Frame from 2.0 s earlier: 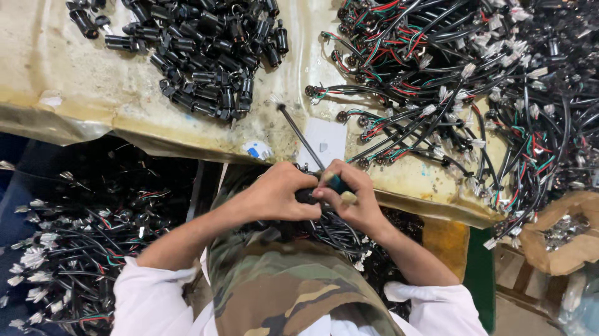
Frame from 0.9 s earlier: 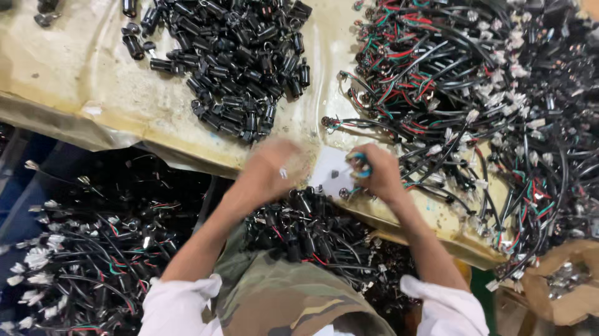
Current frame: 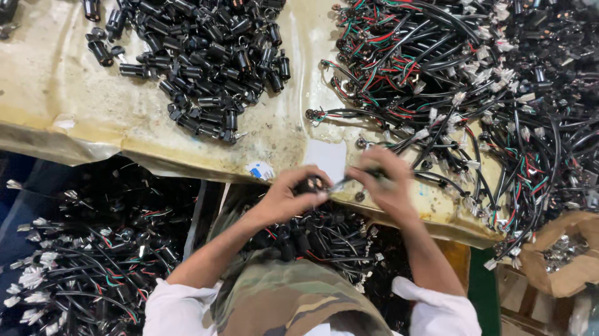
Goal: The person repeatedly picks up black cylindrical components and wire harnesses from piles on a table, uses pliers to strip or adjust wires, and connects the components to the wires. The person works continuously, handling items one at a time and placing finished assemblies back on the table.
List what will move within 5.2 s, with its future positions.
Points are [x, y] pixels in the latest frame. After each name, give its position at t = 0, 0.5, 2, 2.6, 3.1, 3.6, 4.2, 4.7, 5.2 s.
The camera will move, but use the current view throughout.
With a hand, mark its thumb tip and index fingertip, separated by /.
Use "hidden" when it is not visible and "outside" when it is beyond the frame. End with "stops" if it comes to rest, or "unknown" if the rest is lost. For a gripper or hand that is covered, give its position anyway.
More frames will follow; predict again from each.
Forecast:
blue-handled pliers: [367, 175] [350, 200] [355, 163] [312, 149] [318, 161] [341, 207] [412, 282] [367, 123] [340, 134]
bundle of wired switch assemblies: [314, 238] [314, 238] [314, 238] [314, 238] [314, 238] [314, 238] [314, 238] [314, 238] [332, 242]
black cylindrical switch body: [309, 186] [320, 206] hidden hidden hidden hidden hidden hidden hidden
black wire harness: [384, 163] [365, 171] hidden hidden hidden hidden hidden hidden hidden
black cylindrical switch body: hidden hidden [221, 110] [294, 168] [298, 182] [319, 215] [359, 262] hidden hidden
black wire harness: hidden hidden hidden hidden hidden [315, 175] [372, 210] hidden hidden
left hand: [322, 197]/[328, 181] [331, 220]/[332, 206] [248, 117]/[235, 107] [315, 186]/[301, 161] [313, 193]/[315, 181] [332, 232]/[325, 220] [370, 273]/[369, 254] [325, 242]/[337, 227] [384, 243]/[365, 226]
right hand: [350, 174]/[359, 169] [334, 200]/[345, 194] [335, 167]/[337, 160] [310, 160]/[308, 141] [315, 169]/[323, 155] [333, 211]/[342, 199] [447, 293]/[408, 277] [374, 132]/[392, 110] [351, 287]/[344, 285]

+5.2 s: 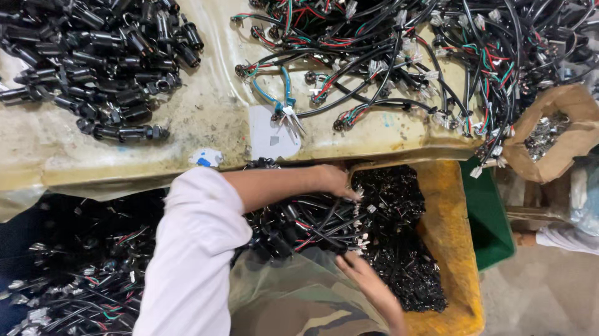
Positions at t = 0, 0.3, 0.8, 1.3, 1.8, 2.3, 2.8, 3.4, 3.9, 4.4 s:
blue-handled pliers: [281, 101] [281, 101] [281, 101] [281, 101] [281, 101] [281, 101] [281, 101] [263, 114] [271, 110] [285, 142]
bundle of wired switch assemblies: [299, 220] [293, 214] [293, 204] [284, 225] outside [70, 312] [64, 294] stops
left hand: [359, 198]/[339, 185] [350, 180]/[329, 179] [338, 190]/[330, 165] [286, 277]/[270, 235] outside [48, 288]/[36, 292] [200, 206]/[189, 203] [129, 217]/[120, 212] [87, 36]/outside outside
right hand: [333, 256]/[328, 255] [341, 203]/[327, 201] [325, 201]/[324, 190] [304, 250]/[302, 233] outside [106, 264]/[106, 237] [235, 114]/[262, 76] [257, 126]/[256, 97] [251, 119]/[260, 87] [270, 140]/[277, 107]

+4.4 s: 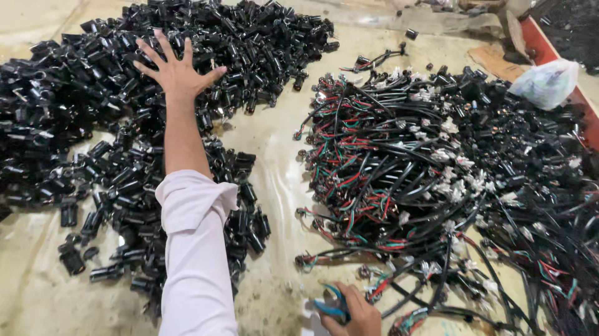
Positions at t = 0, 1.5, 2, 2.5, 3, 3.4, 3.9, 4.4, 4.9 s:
blue-handled pliers: [335, 307] [330, 293] [372, 287] [357, 270] [328, 312] [314, 305] [342, 316] outside outside
heap of black cylindrical switch bodies: [178, 79] [190, 208] stops
black cylindrical switch body: hidden hidden [292, 233] [297, 255] outside outside outside outside outside
black wire harness: hidden hidden hidden hidden hidden [364, 280] [376, 303] outside outside
left hand: [225, 70]/[188, 35] [309, 197]/[311, 178] [291, 239]/[293, 220] [302, 254]/[296, 240] outside/[279, 322] outside outside outside outside
right hand: [327, 315]/[338, 283] [336, 298]/[350, 292] [381, 295]/[392, 285] [348, 282]/[357, 268] [328, 323]/[331, 316] [321, 325]/[324, 305] outside/[347, 332] outside outside

